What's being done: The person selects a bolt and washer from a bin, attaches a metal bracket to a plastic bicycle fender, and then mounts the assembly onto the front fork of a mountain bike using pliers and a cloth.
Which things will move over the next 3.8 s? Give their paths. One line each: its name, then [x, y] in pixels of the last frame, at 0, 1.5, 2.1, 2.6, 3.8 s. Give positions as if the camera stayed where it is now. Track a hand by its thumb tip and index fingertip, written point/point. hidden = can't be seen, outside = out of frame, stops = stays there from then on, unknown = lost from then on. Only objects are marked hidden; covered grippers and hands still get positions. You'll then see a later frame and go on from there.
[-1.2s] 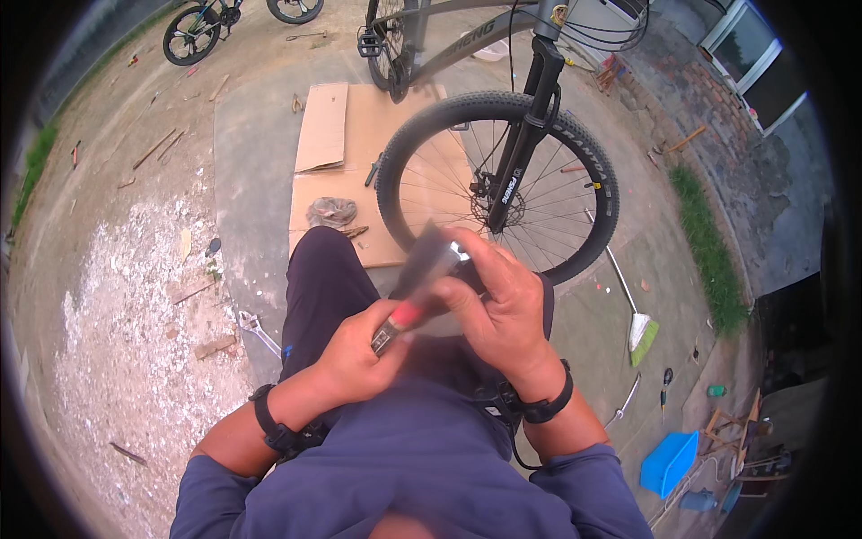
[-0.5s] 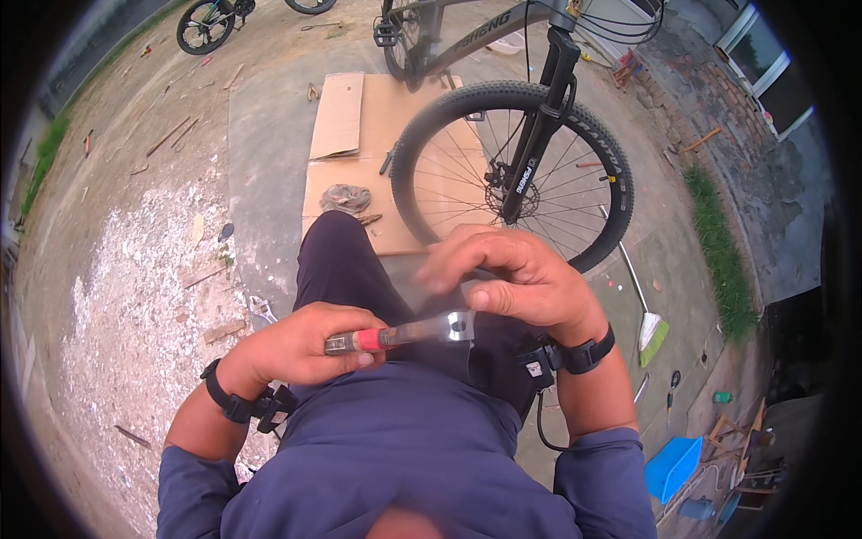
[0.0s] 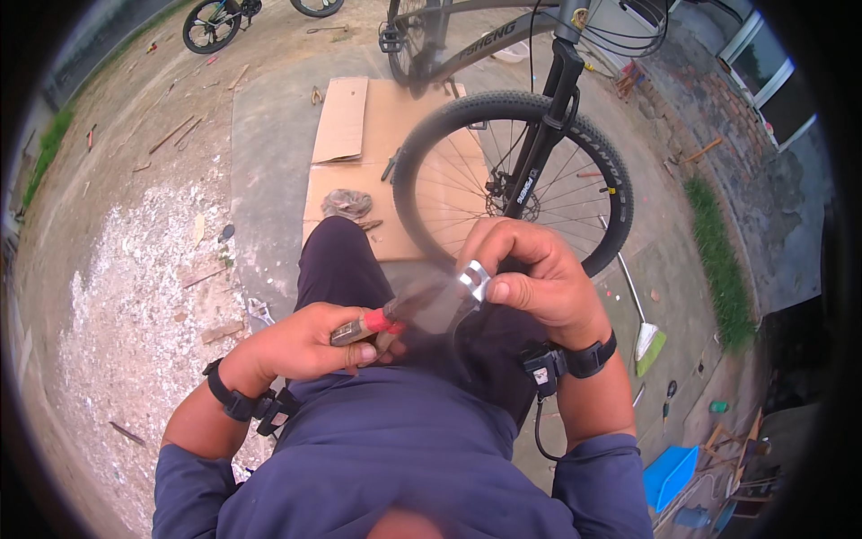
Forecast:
red-handled screwdriver: [381, 319] [380, 300] [380, 300] [378, 305] [368, 298]
small metal bracket: [474, 280] [451, 280] [441, 280] [437, 282] [462, 284]
black plastic fender: [434, 310] [424, 303] [418, 302] [415, 305] [429, 302]
left hand: [379, 354]/[399, 333] [357, 327]/[364, 293] [355, 327]/[374, 286] [367, 328]/[365, 301] [348, 320]/[369, 290]
right hand: [490, 296]/[482, 289] [461, 296]/[470, 282] [452, 295]/[460, 284] [448, 295]/[454, 283] [474, 297]/[473, 283]

